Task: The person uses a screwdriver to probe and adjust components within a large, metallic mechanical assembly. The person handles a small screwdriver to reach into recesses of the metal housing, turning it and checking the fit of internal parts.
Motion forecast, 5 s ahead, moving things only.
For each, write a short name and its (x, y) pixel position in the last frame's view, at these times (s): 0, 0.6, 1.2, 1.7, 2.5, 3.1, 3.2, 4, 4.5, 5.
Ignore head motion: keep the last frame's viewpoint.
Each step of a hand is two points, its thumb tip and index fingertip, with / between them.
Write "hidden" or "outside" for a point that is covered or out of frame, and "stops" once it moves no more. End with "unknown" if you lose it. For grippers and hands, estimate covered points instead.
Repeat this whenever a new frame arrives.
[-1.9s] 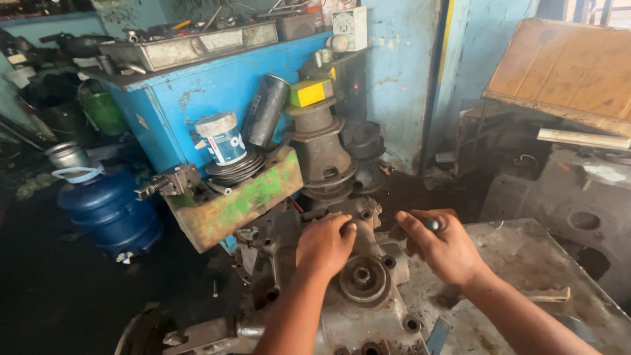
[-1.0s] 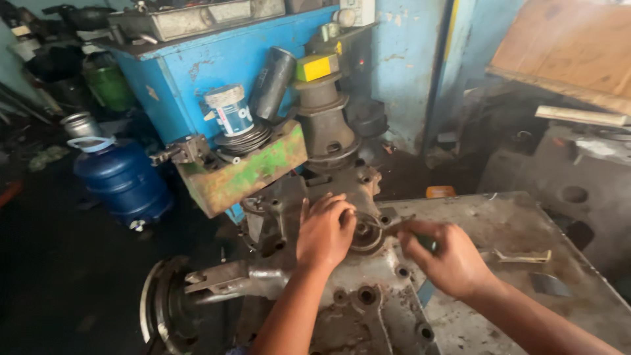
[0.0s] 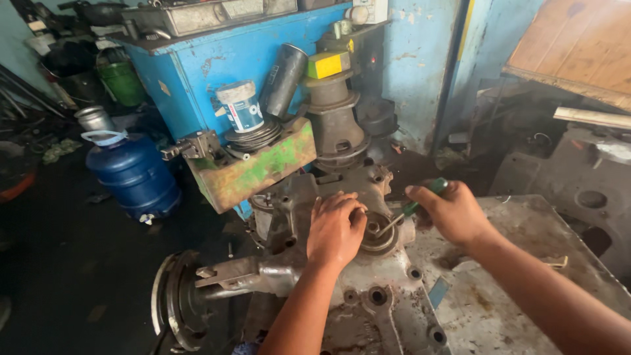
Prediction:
green-handled screwdriver: (409, 209) (424, 207) (382, 196) (396, 199) (402, 227) (398, 215) (400, 215) (426, 230) (415, 259) (416, 244)
left hand: (361, 214)/(361, 210) (362, 215)/(363, 211) (361, 213)/(362, 212) (358, 212)/(361, 210) (352, 207)/(357, 207) (351, 206)/(357, 207) (351, 207)/(355, 207) (355, 208)/(355, 207) (360, 210)/(358, 207) (370, 222)/(367, 214)
right hand: (409, 191)/(407, 206) (426, 187)/(426, 207) (371, 181)/(398, 188) (391, 177)/(406, 198) (386, 229)/(395, 234) (382, 212)/(388, 220) (386, 216)/(393, 225) (446, 222)/(425, 230) (416, 236)/(411, 243) (416, 238)/(418, 234)

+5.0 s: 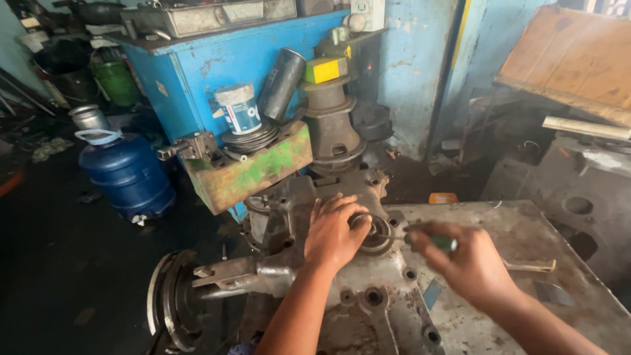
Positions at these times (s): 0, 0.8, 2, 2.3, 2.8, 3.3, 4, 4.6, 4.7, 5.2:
green-handled screwdriver: (414, 240) (425, 237) (390, 195) (391, 190) (383, 195) (372, 195) (383, 191) (414, 207) (408, 199) (347, 194)
left hand: (369, 218)/(366, 210) (366, 216)/(365, 210) (365, 214)/(361, 208) (366, 213)/(363, 206) (370, 218)/(366, 205) (375, 223)/(371, 217) (366, 216)/(369, 214) (365, 216)/(367, 215) (364, 214)/(367, 214) (340, 206)/(343, 200)
right hand: (415, 234)/(416, 230) (415, 235)/(420, 229) (376, 202)/(395, 210) (378, 198)/(387, 206) (372, 204)/(383, 207) (355, 200)/(381, 201) (379, 198)/(386, 172) (430, 194)/(426, 189) (420, 181)/(416, 179) (348, 206)/(343, 194)

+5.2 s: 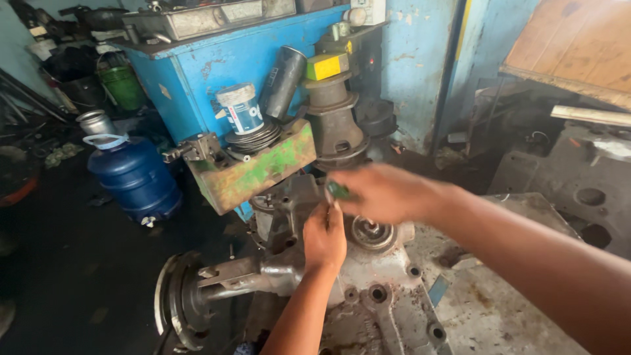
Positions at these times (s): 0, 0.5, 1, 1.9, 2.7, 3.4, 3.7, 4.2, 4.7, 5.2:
green-handled screwdriver: (340, 193) (405, 202) (344, 202) (361, 186) (362, 194) (370, 197) (396, 196) (395, 195) (396, 209) (418, 220)
left hand: (334, 206)/(337, 199) (340, 203)/(346, 204) (327, 201)/(338, 201) (374, 214)/(370, 207) (371, 216)/(367, 215) (367, 219)/(367, 215) (359, 212)/(366, 204) (359, 215)/(365, 209) (364, 222)/(369, 217) (367, 219)/(371, 214)
right hand: (341, 206)/(336, 194) (409, 188)/(406, 189) (343, 215)/(346, 206) (351, 178)/(360, 178) (285, 160)/(341, 161) (326, 167)/(319, 144) (412, 139)/(406, 160) (413, 142)/(402, 168) (416, 168)/(407, 194) (455, 188)/(446, 211)

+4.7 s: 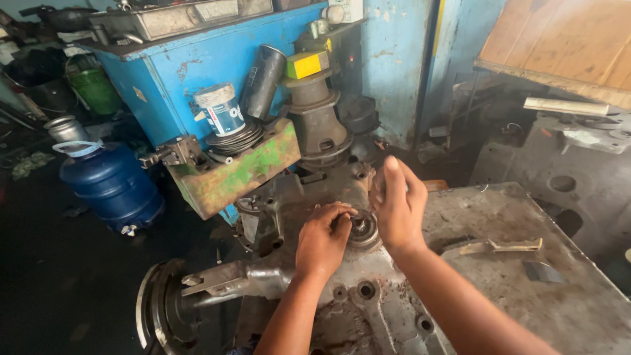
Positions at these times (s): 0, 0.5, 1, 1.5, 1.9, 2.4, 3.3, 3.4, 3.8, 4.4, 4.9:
green-handled screwdriver: (377, 204) (399, 213) (349, 185) (376, 236) (406, 208) (356, 183) (399, 207) (402, 216) (405, 251) (410, 261) (389, 235)
left hand: (347, 217)/(352, 213) (349, 215)/(353, 210) (337, 210)/(342, 205) (333, 206)/(339, 201) (342, 207)/(344, 201) (344, 213)/(349, 210) (337, 215)/(341, 209) (334, 212)/(336, 207) (330, 206)/(328, 203) stops
right hand: (395, 163)/(387, 189) (434, 180)/(426, 203) (322, 147)/(340, 162) (351, 221)/(362, 231) (423, 175)/(402, 199) (336, 146)/(352, 163) (403, 171)/(400, 192) (408, 181)/(403, 205) (395, 256)/(372, 244) (397, 267)/(382, 253) (378, 239)/(365, 230)

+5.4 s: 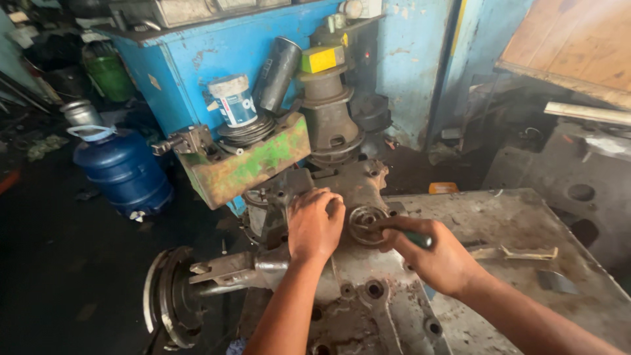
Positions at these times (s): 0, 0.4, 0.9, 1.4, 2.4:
green-handled screwdriver: (398, 234) (393, 238) (404, 247) (432, 251) (409, 226)
right hand: (389, 238)/(379, 231) (377, 238)/(376, 232) (389, 245)/(383, 238) (423, 247)/(413, 243) (396, 228)/(394, 218)

